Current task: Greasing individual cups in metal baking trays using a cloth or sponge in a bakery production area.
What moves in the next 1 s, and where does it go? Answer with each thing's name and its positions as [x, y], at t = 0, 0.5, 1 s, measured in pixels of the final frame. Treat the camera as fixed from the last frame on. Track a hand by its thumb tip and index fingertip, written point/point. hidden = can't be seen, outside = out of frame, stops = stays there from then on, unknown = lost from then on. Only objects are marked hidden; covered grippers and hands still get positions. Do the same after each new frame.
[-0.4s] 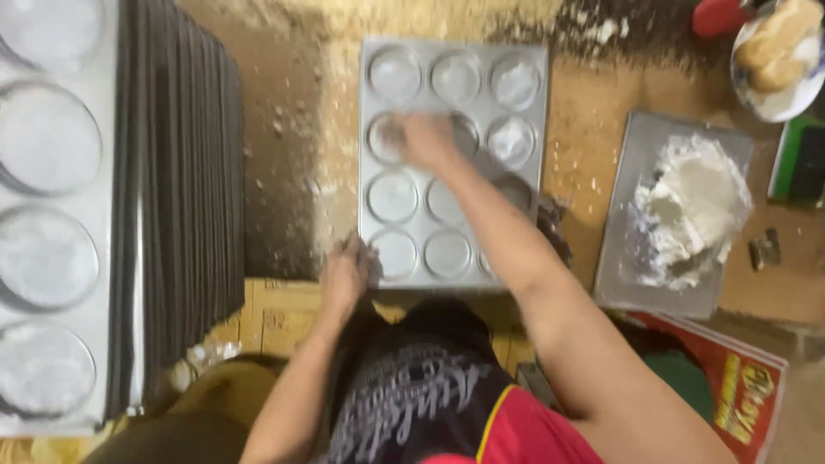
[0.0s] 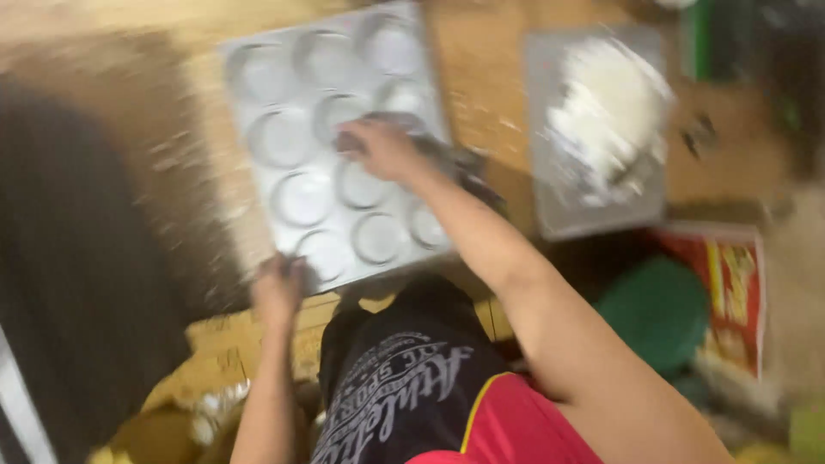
small dark greasing cloth: [348, 140] [577, 132] [335, 201]
right hand: [347, 147]/[346, 126] [561, 137]/[574, 125] [334, 208]/[334, 192]

